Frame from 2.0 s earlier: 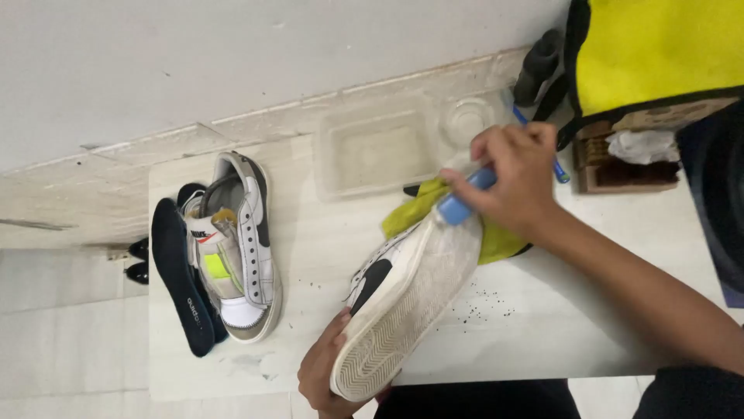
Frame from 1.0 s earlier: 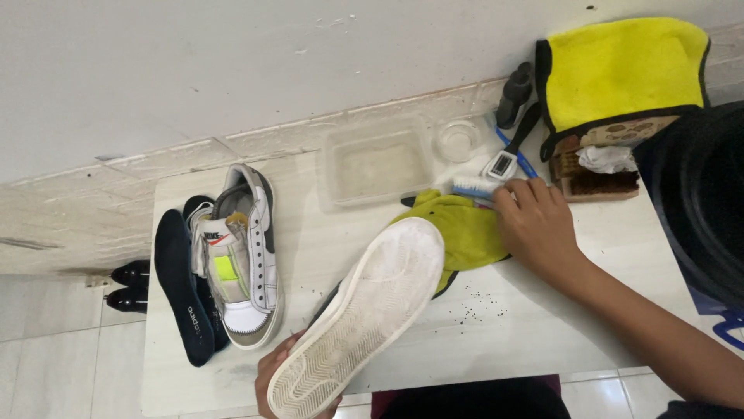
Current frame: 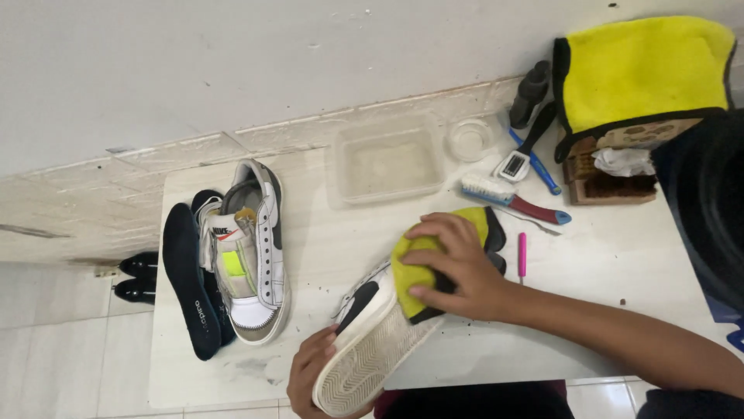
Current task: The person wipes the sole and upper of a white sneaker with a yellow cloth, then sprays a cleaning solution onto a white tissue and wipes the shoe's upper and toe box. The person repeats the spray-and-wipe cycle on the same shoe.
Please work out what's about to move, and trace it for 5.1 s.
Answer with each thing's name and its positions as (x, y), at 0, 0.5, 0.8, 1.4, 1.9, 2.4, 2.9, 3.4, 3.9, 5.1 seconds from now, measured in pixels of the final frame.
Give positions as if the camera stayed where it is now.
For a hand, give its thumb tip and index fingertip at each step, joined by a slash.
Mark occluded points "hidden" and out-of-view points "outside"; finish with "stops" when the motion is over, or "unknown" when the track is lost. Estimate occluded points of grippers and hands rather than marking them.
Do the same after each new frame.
white sneaker with black swoosh: (378, 328) (383, 328) (380, 327) (376, 326) (382, 325) (383, 323) (388, 315) (394, 309) (395, 306) (385, 316)
small yellow and grey cloth: (442, 262) (444, 253) (445, 261) (445, 261) (445, 261) (445, 261) (440, 252) (470, 213) (478, 209) (432, 250)
pink-handled pick tool: (522, 255) (522, 255) (522, 261) (523, 269) (599, 224) (562, 204) stops
left hand: (382, 394)/(333, 348) (391, 391)/(338, 348) (377, 398)/(337, 351) (339, 364)/(327, 341) (339, 358)/(335, 336) (341, 364)/(336, 335) (348, 362)/(340, 344) (392, 381)/(333, 345) (391, 385)/(334, 345) (388, 377)/(334, 334)
right hand: (411, 291)/(403, 264) (421, 248)/(412, 238) (494, 230)/(483, 224) (565, 261)/(524, 255) (614, 242)/(599, 210) (441, 282)/(432, 214) (435, 236)/(423, 222) (501, 209)/(472, 186) (483, 215)/(462, 187) (443, 260)/(422, 244)

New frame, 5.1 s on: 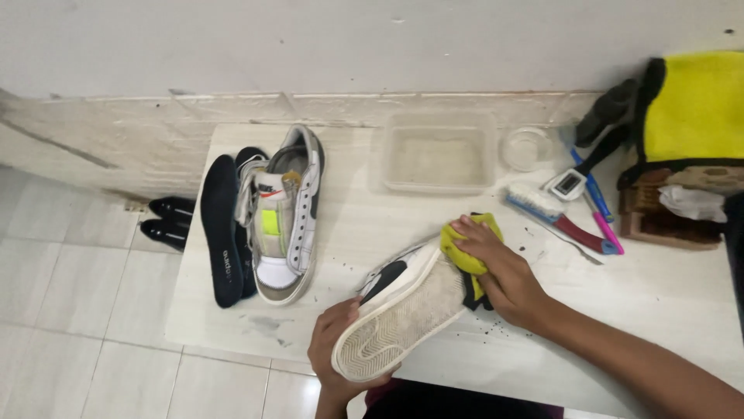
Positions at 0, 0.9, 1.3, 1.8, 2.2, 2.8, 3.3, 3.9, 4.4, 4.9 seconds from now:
white sneaker with black swoosh: (407, 305) (410, 297) (405, 289) (427, 284) (406, 292) (399, 291) (402, 291) (400, 292) (399, 291) (393, 293)
small yellow and grey cloth: (468, 250) (408, 281) (372, 308) (351, 334) (366, 377) (435, 298) (423, 319) (401, 324) (378, 338) (359, 352)
left hand: (398, 365)/(354, 312) (390, 375)/(356, 324) (383, 375)/(334, 328) (357, 333)/(358, 324) (369, 373)/(336, 328) (384, 368)/(332, 323) (387, 367)/(333, 323) (381, 372)/(342, 319) (378, 372)/(339, 321) (373, 377)/(340, 322)
right hand: (475, 264)/(458, 243) (405, 279)/(388, 278) (372, 305)/(356, 305) (345, 388)/(321, 392) outside (451, 263)/(428, 269) (433, 340)/(440, 321) (388, 358)/(390, 321) (369, 348)/(367, 335) (354, 360)/(357, 351)

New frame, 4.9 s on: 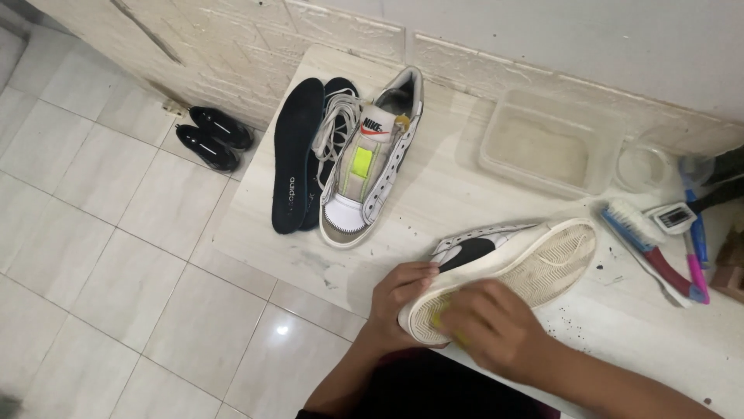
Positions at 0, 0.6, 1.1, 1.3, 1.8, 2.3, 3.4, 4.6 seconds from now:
white sneaker with black swoosh: (496, 271) (497, 273) (497, 274) (496, 274) (502, 272) (506, 272) stops
small yellow and grey cloth: (453, 319) (460, 319) (451, 324) (468, 307) (463, 322) (470, 328) (536, 302) (501, 292)
left hand: (449, 346)/(431, 284) (446, 342)/(431, 283) (448, 344)/(433, 287) (453, 347)/(433, 286) (455, 343)/(435, 282) (444, 320)/(435, 283) (460, 343)/(437, 280) (461, 339)/(440, 279)
right hand: (441, 325)/(444, 317) (433, 329)/(423, 326) (446, 340)/(439, 331) (455, 309)/(456, 299) (450, 330)/(449, 326) (428, 351)/(430, 349) (516, 294)/(525, 288) (464, 297)/(477, 299)

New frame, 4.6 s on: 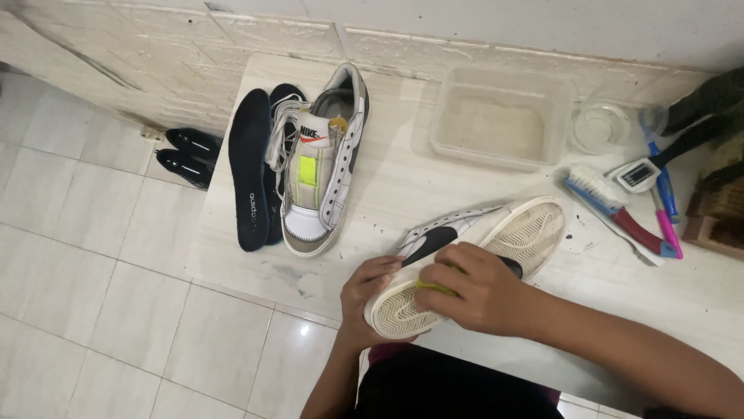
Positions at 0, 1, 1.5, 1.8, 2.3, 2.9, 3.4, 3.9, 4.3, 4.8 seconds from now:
small yellow and grey cloth: (448, 284) (514, 297) (534, 260) (525, 262) (477, 313) (457, 276) (433, 325) (559, 262) (534, 306) (555, 298)
left hand: (421, 334)/(388, 279) (416, 333)/(384, 274) (422, 329)/(387, 272) (424, 326)/(388, 273) (418, 331)/(387, 273) (423, 329)/(384, 276) (419, 339)/(392, 282) (427, 329)/(390, 273) (432, 324)/(394, 270) (433, 330)/(419, 299)
right hand: (410, 294)/(425, 294) (447, 336)/(460, 332) (505, 285)/(549, 241) (520, 263)/(534, 236) (467, 310)/(460, 310) (452, 260)/(452, 257) (425, 319)/(422, 317) (557, 264)/(570, 239) (527, 316)/(537, 288) (582, 291)/(580, 261)

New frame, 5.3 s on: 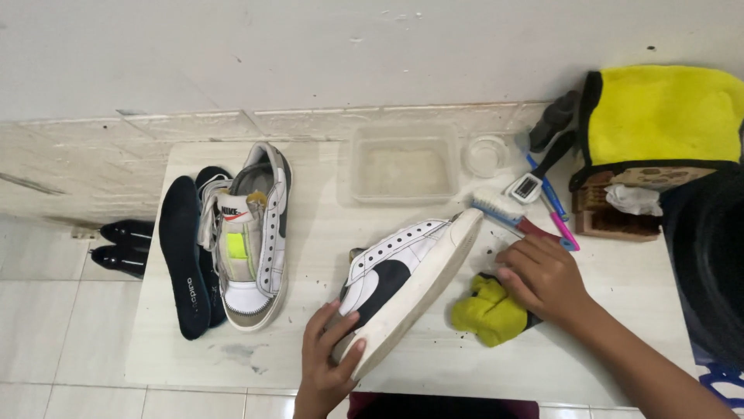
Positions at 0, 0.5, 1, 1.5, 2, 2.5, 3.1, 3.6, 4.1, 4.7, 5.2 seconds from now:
white tissue: (634, 200) (634, 200) (625, 199) (523, 254) (446, 225) (439, 210) (441, 207) (452, 218) (459, 225) (449, 229) (449, 235)
black spray bottle: (553, 121) (553, 121) (553, 121) (553, 121) (553, 121) (542, 137) (519, 209) (511, 234) (562, 219) (485, 230) (479, 245)
left hand: (358, 342)/(362, 339) (366, 367)/(366, 343) (383, 352)/(364, 312) (501, 305)/(495, 247) (467, 230)/(465, 223) (443, 212)/(454, 202) (447, 213)/(453, 194) (434, 204)/(451, 213) (420, 192)/(423, 218) (435, 211)/(450, 218) (437, 210)/(450, 223)
right hand: (498, 270)/(500, 264) (488, 270)/(496, 266) (643, 213)/(652, 204) (565, 251)/(566, 247) (586, 127)/(565, 100) (566, 139)/(559, 126) (571, 185)/(550, 175) (471, 236)/(475, 216) (582, 207)/(552, 172) (465, 241)/(468, 186) (463, 240)/(462, 214)

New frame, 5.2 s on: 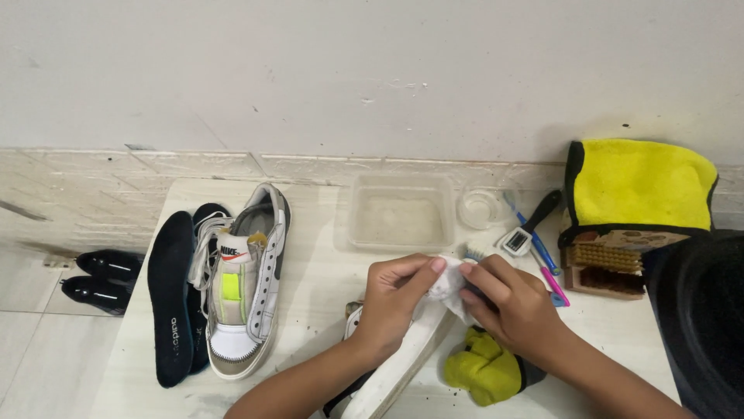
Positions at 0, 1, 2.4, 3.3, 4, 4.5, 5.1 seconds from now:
white sneaker with black swoosh: (398, 358) (398, 358) (398, 358) (398, 358) (398, 358) (398, 358) (393, 344)
white tissue: (448, 285) (452, 288) (449, 275) (462, 289) (482, 298) (479, 301) (511, 288)
black spray bottle: (479, 297) (480, 296) (576, 224) (547, 256) (559, 246) stops
left hand: (443, 262)/(455, 275) (444, 263)/(460, 270) (426, 249)/(427, 279) (440, 264)/(449, 265) (456, 280)/(460, 276) (456, 282)/(441, 274) (425, 271)/(419, 256)
right hand: (465, 292)/(464, 267) (465, 289)/(465, 267) (578, 217)/(605, 186) (538, 272)/(548, 254) (478, 291)/(473, 282) (471, 293)/(468, 290) (502, 276)/(502, 274)

